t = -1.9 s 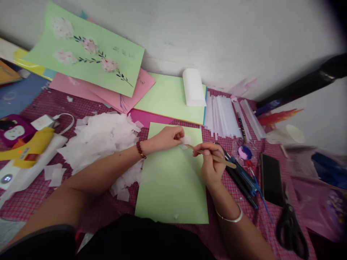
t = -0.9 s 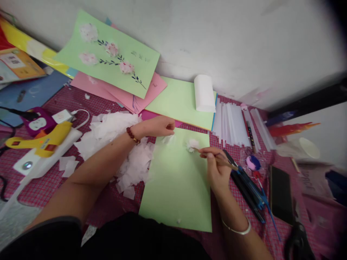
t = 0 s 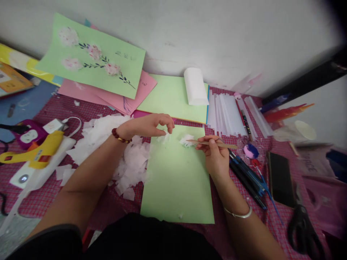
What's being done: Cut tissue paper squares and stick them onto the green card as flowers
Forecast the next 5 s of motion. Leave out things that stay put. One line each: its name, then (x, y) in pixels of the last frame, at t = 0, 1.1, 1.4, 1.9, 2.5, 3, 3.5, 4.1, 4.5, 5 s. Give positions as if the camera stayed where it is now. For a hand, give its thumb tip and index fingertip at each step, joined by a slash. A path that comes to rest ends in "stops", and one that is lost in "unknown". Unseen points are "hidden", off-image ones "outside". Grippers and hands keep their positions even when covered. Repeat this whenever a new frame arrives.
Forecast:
wooden craft stick: (213, 144) (216, 151) (213, 150) (207, 150) (201, 151) (194, 152) (212, 145) (214, 148) (221, 152) (214, 151)
white tissue square: (167, 136) (186, 141) (185, 141) (184, 143) (184, 143) hidden hidden hidden hidden hidden
white tissue square: hidden hidden hidden hidden hidden hidden (163, 140) (175, 137) (180, 135) (185, 136)
left hand: (164, 133)/(171, 136) (181, 138)/(180, 141) (177, 140)/(177, 142) (176, 143)/(174, 145) (177, 142)/(175, 145) (167, 132)/(169, 137) (166, 138)/(162, 135) (168, 140)/(168, 138) (176, 140)/(178, 138) (181, 135)/(180, 138)
right hand: (211, 139)/(206, 140) (210, 145)/(204, 144) (209, 145)/(203, 145) (200, 146)/(194, 145) (196, 146)/(189, 146) (190, 151)/(182, 149) (212, 141)/(206, 141) (207, 142)/(202, 144) (215, 145)/(206, 146) (208, 145)/(201, 145)

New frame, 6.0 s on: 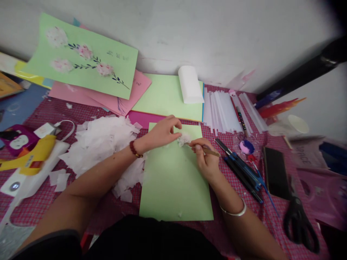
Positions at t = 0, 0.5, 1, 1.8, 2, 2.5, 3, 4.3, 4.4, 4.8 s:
wooden craft stick: (203, 149) (197, 151) (215, 144) (210, 142) (210, 142) (209, 141) (210, 141) (217, 145) (217, 146) (208, 146)
white tissue square: hidden (165, 142) (168, 139) (177, 139) (178, 137) (179, 137) (175, 140) (187, 143) (187, 143) (184, 142)
left hand: (178, 134)/(179, 131) (163, 137)/(162, 135) (164, 137)/(163, 138) (176, 139)/(174, 139) (178, 139)/(177, 137) (176, 140)/(178, 137) (173, 139)/(171, 140) (171, 141)/(175, 142) stops
right hand: (197, 145)/(190, 145) (192, 149)/(184, 147) (212, 139)/(206, 140) (207, 137)/(201, 138) (208, 137)/(202, 137) (207, 136)/(201, 137) (209, 136)/(203, 137) (215, 139)/(208, 139) (215, 141)/(207, 140) (203, 141)/(196, 142)

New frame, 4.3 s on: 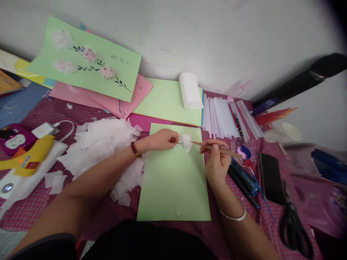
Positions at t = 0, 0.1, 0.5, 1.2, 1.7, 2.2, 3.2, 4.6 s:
wooden craft stick: (216, 149) (217, 151) (208, 151) (225, 152) (211, 153) (210, 152) (205, 148) (206, 154)
left hand: (171, 144)/(175, 146) (169, 145)/(174, 148) (171, 145)/(174, 147) (174, 150)/(188, 149) (178, 143)/(179, 145) (179, 144)/(179, 147) (175, 137)/(176, 138) (179, 139)/(183, 137)
right hand: (215, 144)/(208, 144) (214, 146)/(207, 145) (202, 146)/(196, 146) (222, 147)/(213, 146) (207, 147)/(200, 147) (205, 146)/(198, 146) (202, 143)/(196, 144) (201, 148)/(194, 148)

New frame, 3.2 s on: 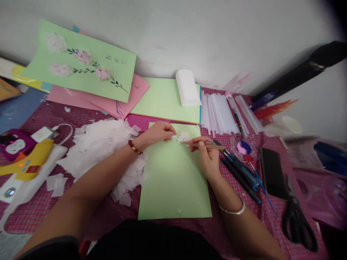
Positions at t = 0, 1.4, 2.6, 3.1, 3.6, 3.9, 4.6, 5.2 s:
wooden craft stick: (204, 145) (205, 151) (214, 151) (207, 153) (196, 149) (190, 157) (199, 152) (213, 144)
white tissue square: (176, 138) (183, 138) (180, 139) (183, 140) (182, 140) hidden hidden hidden
left hand: (173, 135)/(175, 136) (177, 137)/(182, 135) (177, 139)/(178, 134) (177, 139)/(178, 142) (180, 138)/(179, 139) (177, 131)/(177, 133) (175, 133)/(175, 134) (136, 130)/(129, 128)
right hand: (201, 140)/(194, 142) (200, 146)/(192, 145) (210, 146)/(202, 144) (202, 148)/(194, 147) (192, 147)/(185, 146) (184, 152)/(176, 151) (194, 149)/(187, 148) (210, 139)/(206, 139)

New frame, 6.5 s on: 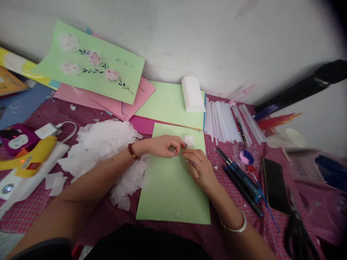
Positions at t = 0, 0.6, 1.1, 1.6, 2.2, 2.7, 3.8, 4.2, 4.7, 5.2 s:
wooden craft stick: (190, 160) (221, 152) (216, 150) (215, 153) (214, 149) (222, 155) (211, 154) (222, 151) (209, 153) (210, 148)
white tissue square: (172, 148) hidden hidden (179, 147) (186, 148) (189, 146) hidden hidden hidden hidden
left hand: (174, 155)/(176, 158) (173, 150)/(178, 152) (175, 147)/(178, 149) (178, 145)/(180, 146) (184, 149)/(182, 149) (183, 144)/(186, 146) (175, 145)/(178, 146) (177, 144)/(175, 142) (172, 144)/(170, 142) (172, 144)/(176, 141)
right hand: (188, 160)/(179, 157) (221, 147)/(215, 147) (215, 146)/(208, 146) (215, 147)/(208, 147) (212, 144)/(205, 144) (222, 150)/(214, 150) (205, 151)/(198, 149) (222, 146)/(216, 147) (207, 148)/(200, 149) (210, 144)/(203, 144)

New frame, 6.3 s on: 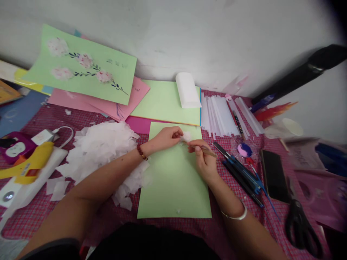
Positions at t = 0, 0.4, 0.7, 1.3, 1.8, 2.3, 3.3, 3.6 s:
wooden craft stick: (201, 149) (191, 157) (211, 150) (208, 148) (209, 148) (203, 144) (209, 148) (204, 150)
white tissue square: hidden hidden hidden (137, 130) (186, 131) (175, 131) (187, 139) (184, 140)
left hand: (179, 139)/(182, 137) (177, 137)/(180, 136) (169, 129)/(171, 129) (138, 130)/(135, 132) (184, 133)/(184, 129) (173, 133)/(172, 133) (181, 143)/(183, 141) (180, 134)/(179, 133)
right hand: (197, 146)/(189, 146) (188, 154)/(180, 152) (210, 147)/(203, 146) (207, 144)/(201, 144) (208, 142)/(202, 142) (203, 140)/(196, 141) (207, 143)/(200, 144) (200, 147)/(192, 146)

